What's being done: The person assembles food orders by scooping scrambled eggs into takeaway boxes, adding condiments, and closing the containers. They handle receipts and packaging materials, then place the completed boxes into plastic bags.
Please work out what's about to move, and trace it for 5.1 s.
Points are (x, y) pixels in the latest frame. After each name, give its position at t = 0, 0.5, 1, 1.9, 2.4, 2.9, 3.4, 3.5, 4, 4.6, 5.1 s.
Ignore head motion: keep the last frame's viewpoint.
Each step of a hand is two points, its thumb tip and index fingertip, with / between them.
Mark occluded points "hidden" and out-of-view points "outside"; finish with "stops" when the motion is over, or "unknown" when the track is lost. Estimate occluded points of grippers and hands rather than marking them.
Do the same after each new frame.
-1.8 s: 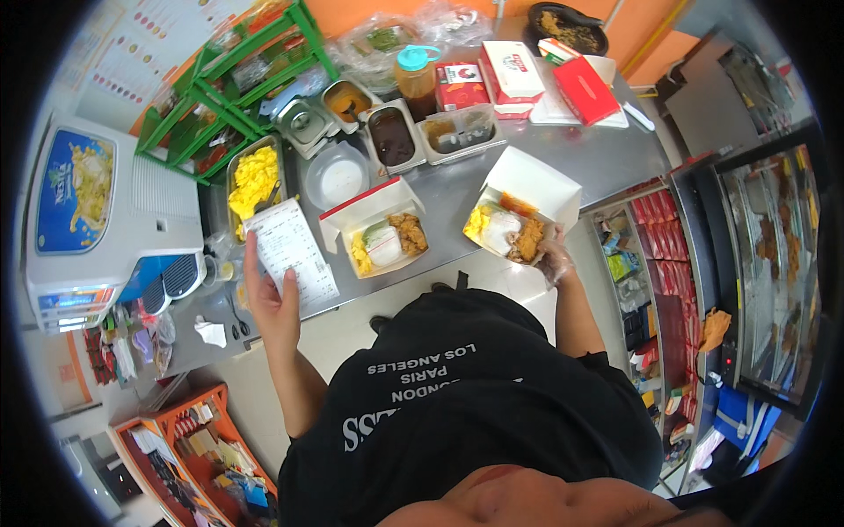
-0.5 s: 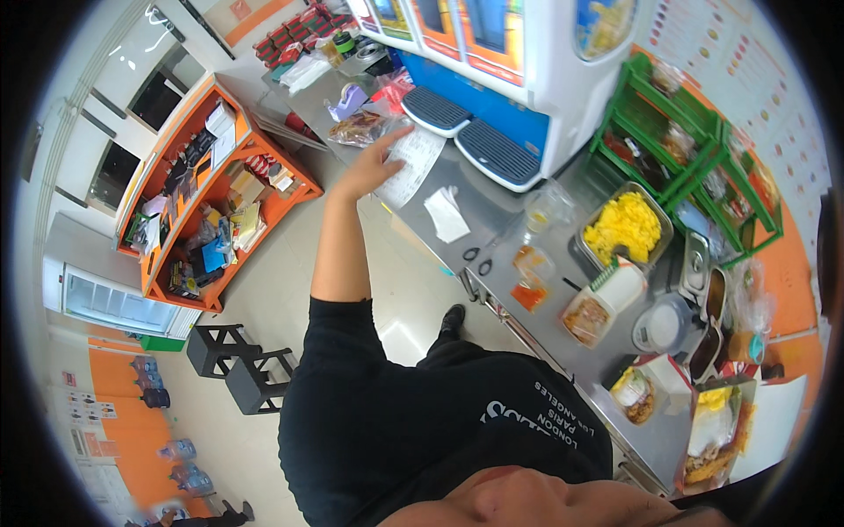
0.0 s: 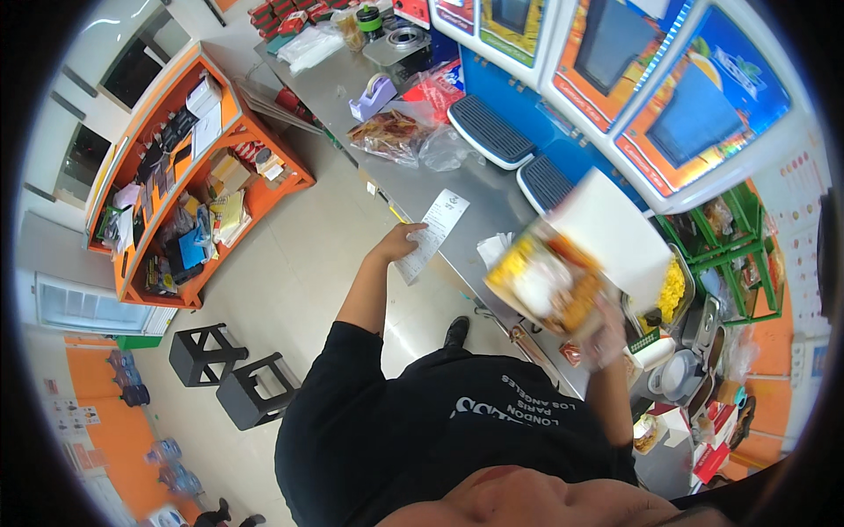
red takeaway box with sauced chicken, rice and egg: (564, 273) (468, 187) stops
small clear sachet of orange sauce: hidden hidden hidden hidden hidden hidden (710, 218) (724, 231) (667, 431) (656, 465) (648, 477)
clear plastic glove: (603, 332) (490, 218) (569, 263) (720, 432) (685, 304) (727, 324) (727, 324) (727, 324) hidden hidden hidden
left hand: (414, 247)/(428, 227) (416, 248)/(429, 224) (479, 277)/(485, 265) (666, 362)/(667, 336) (632, 225)/(621, 204) (684, 239)/(688, 217) (721, 214)/(719, 211) (731, 229)/(726, 226) (671, 415)/(670, 413) (657, 459)/(653, 459) (651, 474)/(648, 472)
right hand: (601, 297)/(597, 276) (488, 198)/(498, 193) (521, 239)/(522, 224) (624, 411)/(640, 390) (582, 481)/(578, 472) (556, 498)/(541, 490) (599, 491)/(585, 478) (602, 491)/(588, 476) (665, 451)/(662, 448) (648, 473)/(650, 474) (645, 483)/(644, 482)

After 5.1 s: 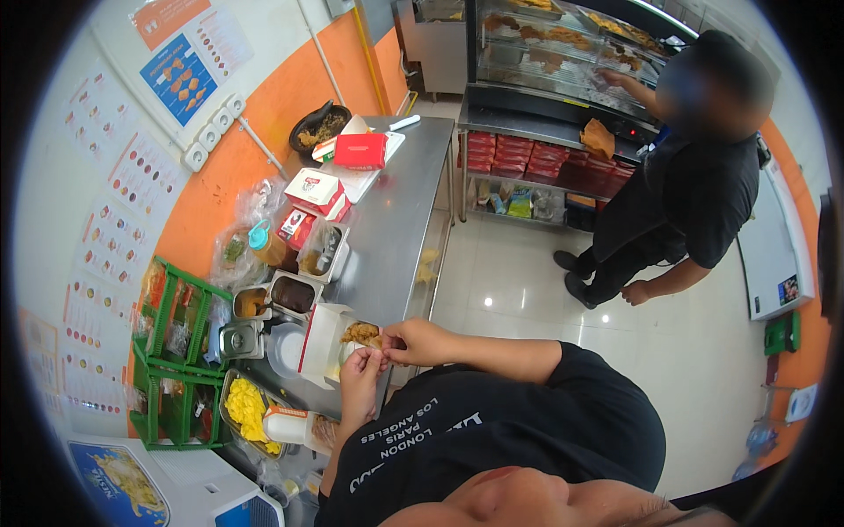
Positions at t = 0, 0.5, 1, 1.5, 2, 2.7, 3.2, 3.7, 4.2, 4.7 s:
small clear sachet of orange sauce: (381, 353) (387, 346) (379, 351) (388, 337) (440, 402) (460, 398) (464, 392) (457, 385) (382, 335) (377, 341)
left hand: (376, 352)/(378, 353) (389, 353)/(387, 353) (380, 345)/(373, 345) (368, 345)/(362, 345) (283, 413)/(267, 386) (298, 390)/(270, 364) (308, 383)/(280, 360) (299, 378)/(285, 348) (298, 330)/(330, 286) unknown
right hand: (388, 356)/(390, 350) (394, 345)/(400, 340) (404, 345)/(385, 319) (388, 359)/(369, 334) (416, 409)/(417, 406) (429, 408)/(438, 404) (434, 401)/(442, 399) (431, 390)/(429, 381) (388, 338)/(360, 327) (381, 338)/(356, 334)

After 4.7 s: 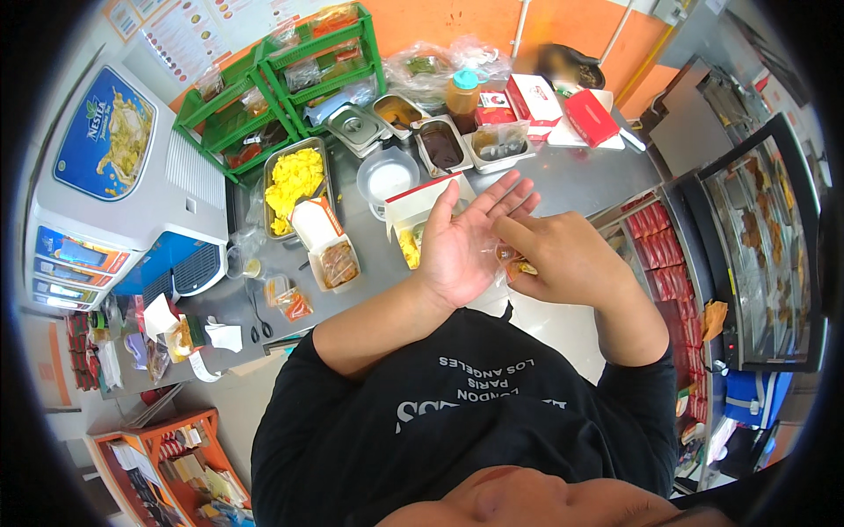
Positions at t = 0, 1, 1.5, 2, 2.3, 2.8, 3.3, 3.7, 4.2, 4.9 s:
small clear sachet of orange sauce: (517, 263) (549, 233) (618, 274) (613, 285) (619, 264) (523, 288) (518, 286) (523, 266) (526, 273) (526, 275)
right hand: (520, 265)/(510, 239) (536, 252)/(544, 215) (614, 258)/(619, 239) (611, 268)/(617, 250) (604, 264)/(608, 242) (524, 272)/(533, 241) (526, 273)/(537, 252) (538, 266)/(541, 259) (538, 269)/(539, 265) (534, 268)/(535, 263)

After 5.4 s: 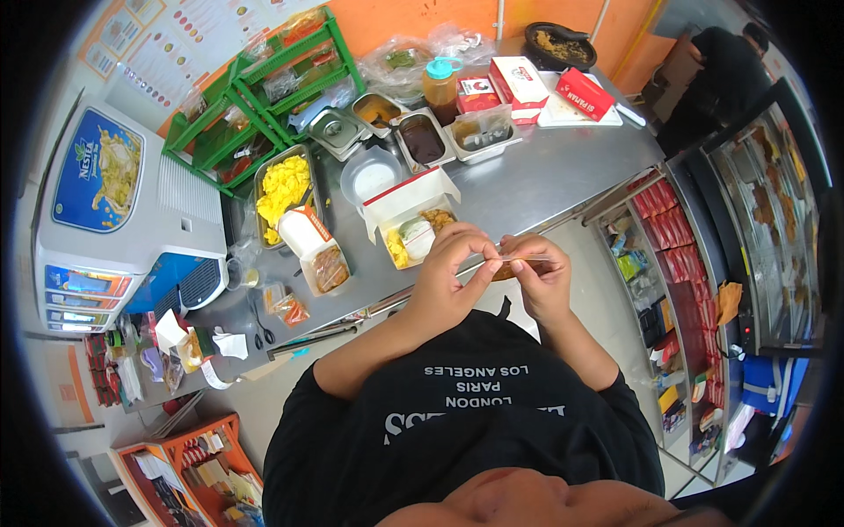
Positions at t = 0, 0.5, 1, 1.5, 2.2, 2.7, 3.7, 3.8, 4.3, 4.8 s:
red takeaway box with fried chicken, rice and egg: (415, 227) (415, 227) (415, 227) (415, 227) (418, 232) (407, 241) (407, 240) (409, 238) (419, 232) (319, 351)
small clear sachet of orange sauce: (509, 267) (458, 272) (429, 247) (425, 244) (425, 244) (425, 244) hidden hidden hidden hidden
left hand: (495, 264)/(490, 259) (434, 268)/(427, 265) (368, 285)/(365, 281) (349, 403)/(374, 403) (385, 267)/(396, 241) (366, 233)/(389, 245) (412, 274)/(416, 251) (412, 273)/(418, 255) (423, 262)/(419, 238) (347, 370)/(331, 353)
right hand: (509, 262)/(512, 258) (465, 259)/(468, 255) (423, 231)/(420, 229) (480, 218)/(479, 201) (470, 222)/(460, 204) (454, 204)/(448, 213) (454, 254)/(439, 231) (457, 251)/(441, 230) (463, 245)/(445, 223) (462, 288)/(461, 274)

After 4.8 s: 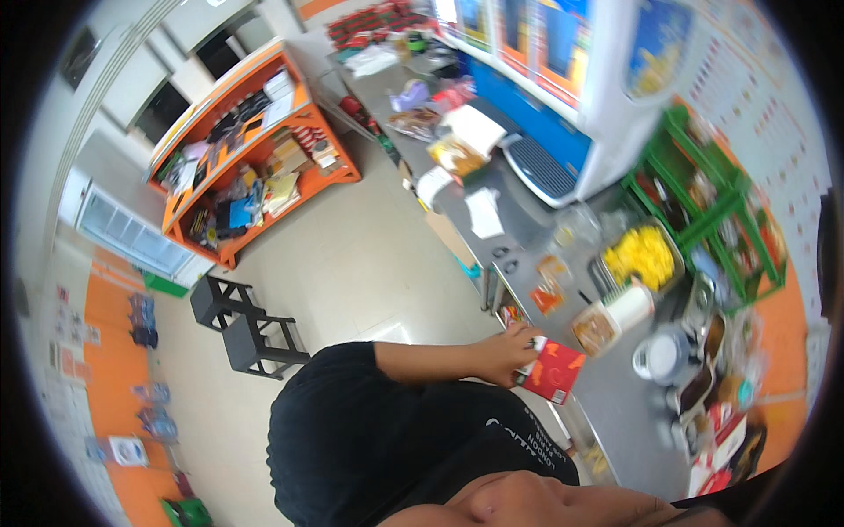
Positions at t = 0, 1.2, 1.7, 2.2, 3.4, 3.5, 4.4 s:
red takeaway box with fried chicken, rice and egg: (550, 369) (334, 131) (360, 107) (380, 89) (381, 80) stops
left hand: (513, 377)/(531, 361) (329, 154)/(321, 145) (349, 120)/(351, 109) (373, 103)/(373, 94) (375, 97)/(378, 87) stops
right hand: (565, 435)/(576, 431) (389, 156)/(386, 160) (388, 147)/(390, 153) (383, 130)/(393, 133) (398, 120)/(402, 118) (385, 104)/(389, 104) (384, 94)/(387, 96)

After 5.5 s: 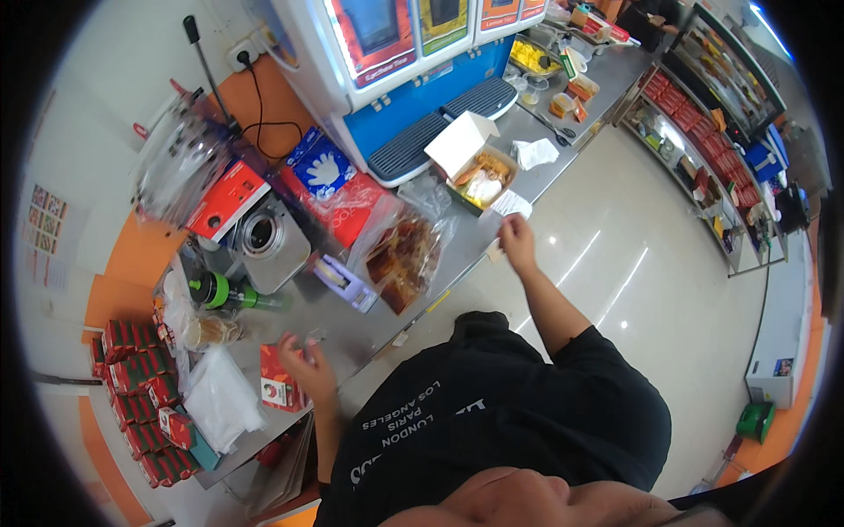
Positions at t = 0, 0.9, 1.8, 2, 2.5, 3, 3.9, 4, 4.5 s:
red takeaway box with sauced chicken, rice and egg: (476, 169) (468, 180) (474, 191) (472, 189) (463, 197) (470, 200) (478, 190) stops
long white paper receipt: (510, 207) (494, 214) (592, 189) (531, 179) (481, 184) (487, 182) (520, 215) (515, 215) (514, 218)
left hand: (313, 342)/(295, 338) (427, 194)/(416, 191) (427, 211)/(423, 200) (446, 218)/(439, 216) (431, 205)/(425, 209) (432, 195)/(433, 205) (476, 221)/(478, 200) (475, 223)/(476, 202) (488, 214)/(477, 198)
right hand: (498, 225)/(497, 225) (501, 214)/(504, 203) (567, 158)/(562, 169) (524, 157)/(517, 177) (484, 167)/(481, 173) (489, 165)/(484, 178) (510, 201)/(490, 180) (508, 199)/(488, 183) (510, 199)/(496, 179)

